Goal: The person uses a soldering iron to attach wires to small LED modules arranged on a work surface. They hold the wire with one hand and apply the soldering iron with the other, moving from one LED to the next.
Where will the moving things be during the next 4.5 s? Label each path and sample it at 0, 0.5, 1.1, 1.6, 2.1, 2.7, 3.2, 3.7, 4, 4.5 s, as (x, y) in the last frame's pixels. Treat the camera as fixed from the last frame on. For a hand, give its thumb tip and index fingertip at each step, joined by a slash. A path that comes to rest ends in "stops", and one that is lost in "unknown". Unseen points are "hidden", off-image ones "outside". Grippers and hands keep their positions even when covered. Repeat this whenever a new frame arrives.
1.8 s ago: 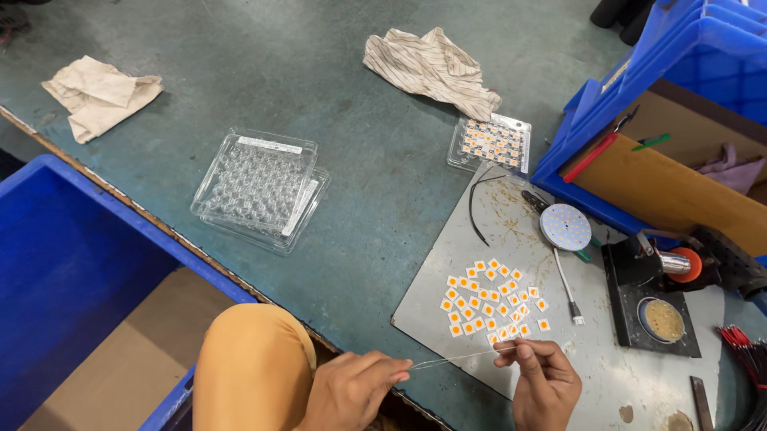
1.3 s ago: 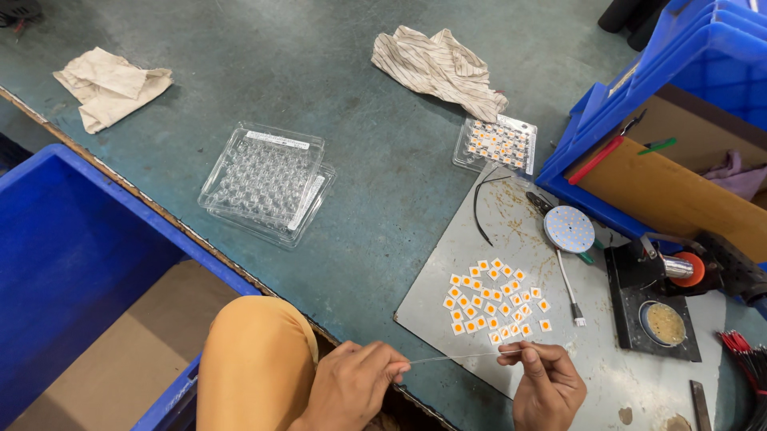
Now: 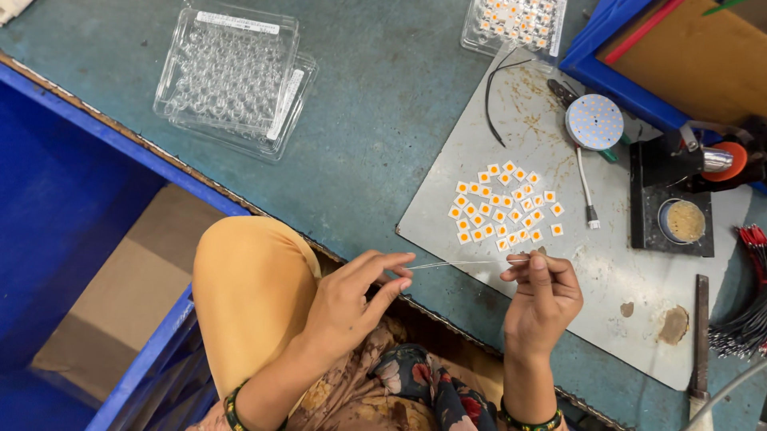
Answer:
thin silver solder wire: (451, 263) (438, 270) (434, 276) (433, 280) (431, 273) (378, 290) (390, 230) (404, 238) (402, 241) (412, 227)
blue-handled soldering iron: outside outside outside outside outside outside outside outside outside (703, 275)
left hand: (404, 282)/(410, 254) (406, 282)/(411, 262) (405, 278)/(414, 267) (406, 277)/(414, 270) (419, 311)/(416, 250) (400, 291)/(409, 284) (433, 243)/(446, 236) (441, 257)/(448, 248) (437, 254)/(442, 244) (431, 224)/(431, 226)
right hand: (539, 260)/(533, 260) (509, 264)/(502, 263) (489, 274)/(480, 271) (497, 279)/(484, 278) (512, 268)/(501, 266) (468, 284)/(458, 286) outside outside outside (721, 286)/(713, 278)

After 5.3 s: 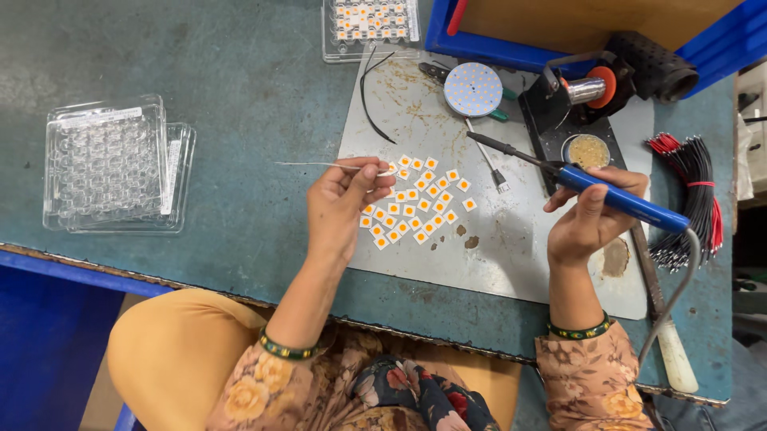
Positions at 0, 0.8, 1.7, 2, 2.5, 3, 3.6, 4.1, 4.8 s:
thin silver solder wire: (338, 165) (375, 139) (421, 148) (419, 149) (417, 154) (419, 156) (417, 154) (433, 166) (432, 167)
blue-handled soldering iron: (581, 181) (578, 185) (554, 193) (544, 192) (538, 195) (532, 202) (565, 200) (554, 205) (550, 207)
left hand: (370, 167)/(375, 163) (416, 155)/(414, 149) (440, 158)/(435, 156) (440, 159)/(433, 159) (438, 164)/(432, 164) (438, 166)/(432, 166) (440, 163)/(434, 163) (451, 175)/(446, 174) (451, 176)/(446, 175)
right hand: (600, 189)/(597, 177) (598, 186)/(598, 184) (562, 202)/(579, 188) (551, 199)/(567, 188) (544, 204)/(562, 192) (535, 209)/(555, 199) (576, 209)/(595, 196) (562, 219)/(602, 198) (553, 215)/(581, 203)

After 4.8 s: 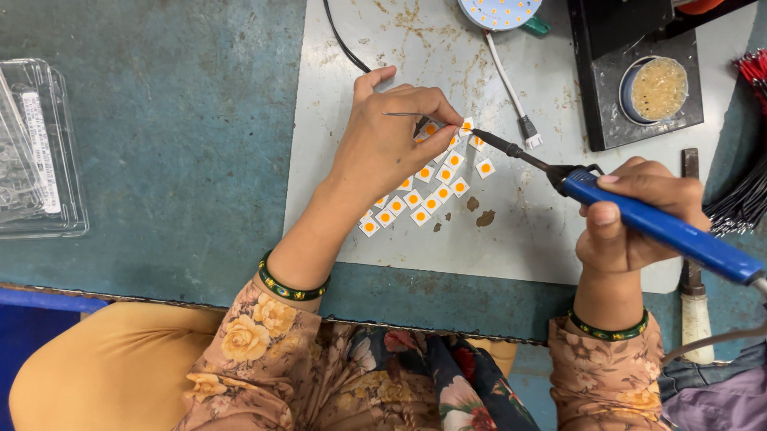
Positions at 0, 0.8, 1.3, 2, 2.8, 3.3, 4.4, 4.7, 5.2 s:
thin silver solder wire: (427, 116) (427, 118) (425, 118) (409, 106) (411, 107) (412, 108) (406, 99) stops
blue-handled soldering iron: (596, 194) (598, 193) (593, 195) (608, 191) (585, 186) (578, 188) (566, 190) (565, 191) (619, 200)
left hand: (455, 131)/(447, 129) (455, 132)/(447, 131) (454, 131)/(448, 131) (440, 119)/(436, 118) (440, 121)/(432, 120) (440, 122)/(432, 121) (434, 111)/(427, 109) stops
right hand: (598, 210)/(642, 190) (604, 217)/(705, 209) (597, 215)/(670, 204) (615, 208)/(647, 180) (592, 204)/(623, 177) (583, 202)/(619, 176) (569, 206)/(607, 180) (565, 207)/(598, 186) (639, 224)/(665, 193)

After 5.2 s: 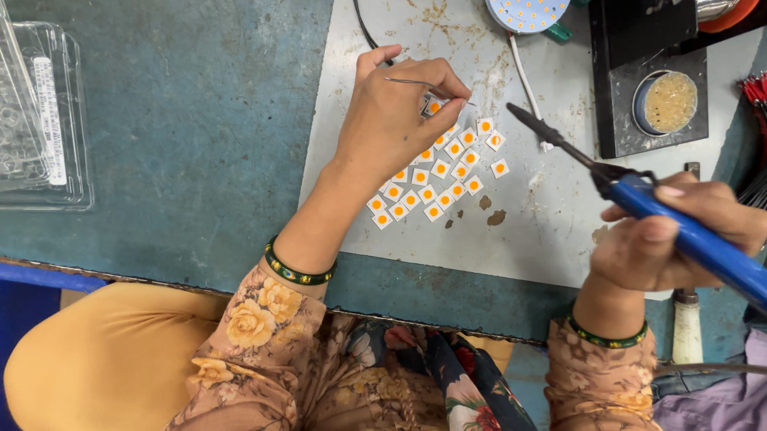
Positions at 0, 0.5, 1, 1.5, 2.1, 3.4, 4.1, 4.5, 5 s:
thin silver solder wire: (431, 86) (458, 120) (448, 104) (451, 112) (449, 112) (454, 123) (456, 129) (454, 127) (468, 140)
blue-handled soldering iron: (641, 199) (645, 204) (638, 192) (625, 188) (616, 187) (626, 205) (623, 206) (625, 207) (648, 216)
left hand: (461, 101)/(453, 100) (485, 134)/(477, 133) (477, 115)/(473, 116) (478, 124)/(474, 125) (476, 125)/(472, 126) (481, 142)/(474, 140) (481, 144)/(478, 143) (483, 142)/(479, 141) (496, 157)/(489, 152)
right hand: (662, 223)/(687, 195) (663, 222)/(765, 225) (650, 211)/(682, 191) (636, 203)/(664, 182) (625, 202)/(656, 182) (644, 218)/(684, 198) (638, 217)/(688, 199) (644, 222)/(710, 211) (683, 227)/(695, 208)

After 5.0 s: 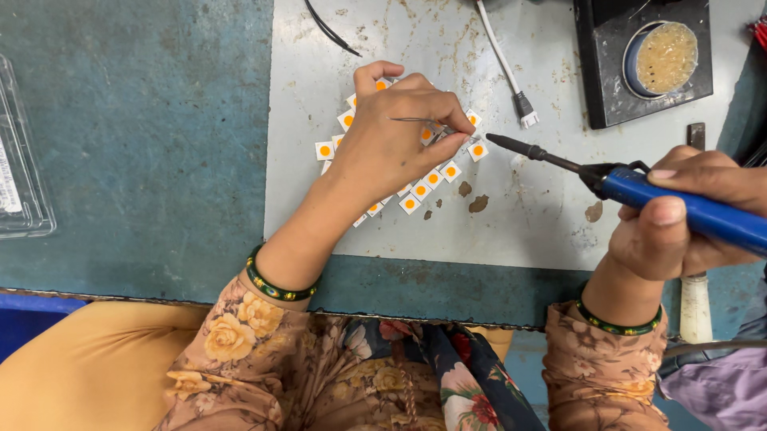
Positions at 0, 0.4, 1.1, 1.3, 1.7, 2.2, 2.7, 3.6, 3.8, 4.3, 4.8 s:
thin silver solder wire: (436, 123) (421, 119) (421, 121) (420, 116) (438, 129) (438, 130) (436, 132) (419, 114) (388, 97) (397, 109) (400, 111)
blue-handled soldering iron: (633, 189) (605, 194) (595, 194) (606, 196) (650, 197) (618, 200) (614, 200) (625, 201) (621, 195) (586, 194) (580, 196)
left hand: (467, 139)/(460, 134) (451, 140)/(444, 137) (453, 142)/(444, 139) (454, 138)/(446, 134) (476, 148)/(469, 143) (470, 148)/(464, 147) (472, 149)/(465, 148) (468, 133)/(460, 130) (432, 123)/(423, 121) (433, 136)/(428, 134) (434, 135)/(428, 133)
right hand: (668, 200)/(684, 176) (628, 205)/(693, 189) (609, 201)/(672, 190) (625, 207)/(678, 192) (694, 206)/(700, 186) (636, 207)/(674, 186) (629, 208)/(665, 185) (640, 209)/(671, 185) (651, 205)/(675, 178) (603, 211)/(664, 198) (594, 209)/(655, 196)

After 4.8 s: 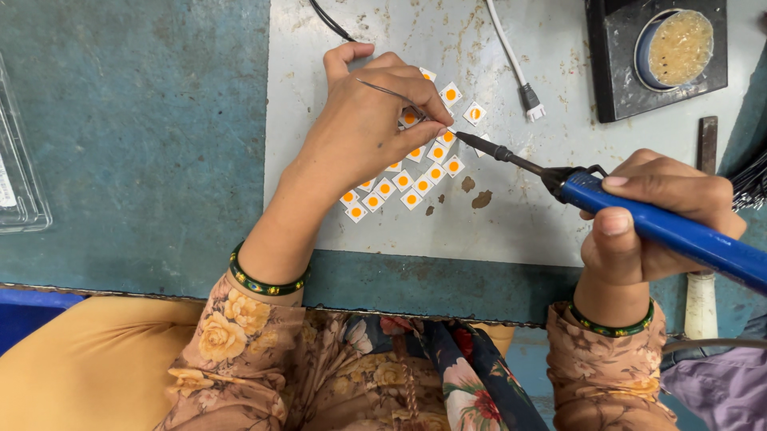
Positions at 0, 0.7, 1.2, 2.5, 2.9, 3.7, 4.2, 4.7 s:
thin silver solder wire: (409, 102) (376, 93) (384, 95) (376, 71) (380, 66) (383, 82) stops
blue-handled soldering iron: (593, 195) (597, 200) (577, 201) (599, 199) (599, 181) (576, 192) stops
left hand: (443, 129)/(437, 126) (416, 132)/(410, 127) (419, 137)/(414, 132) (415, 100)/(417, 100) (413, 100)/(405, 101) (407, 110)/(408, 108) stops
right hand: (608, 210)/(671, 198) (619, 222)/(678, 204) (592, 229)/(646, 204) (622, 219)/(655, 193) (620, 198)/(655, 166) (595, 216)/(630, 178) (587, 214)/(618, 177) (587, 220)/(629, 190)

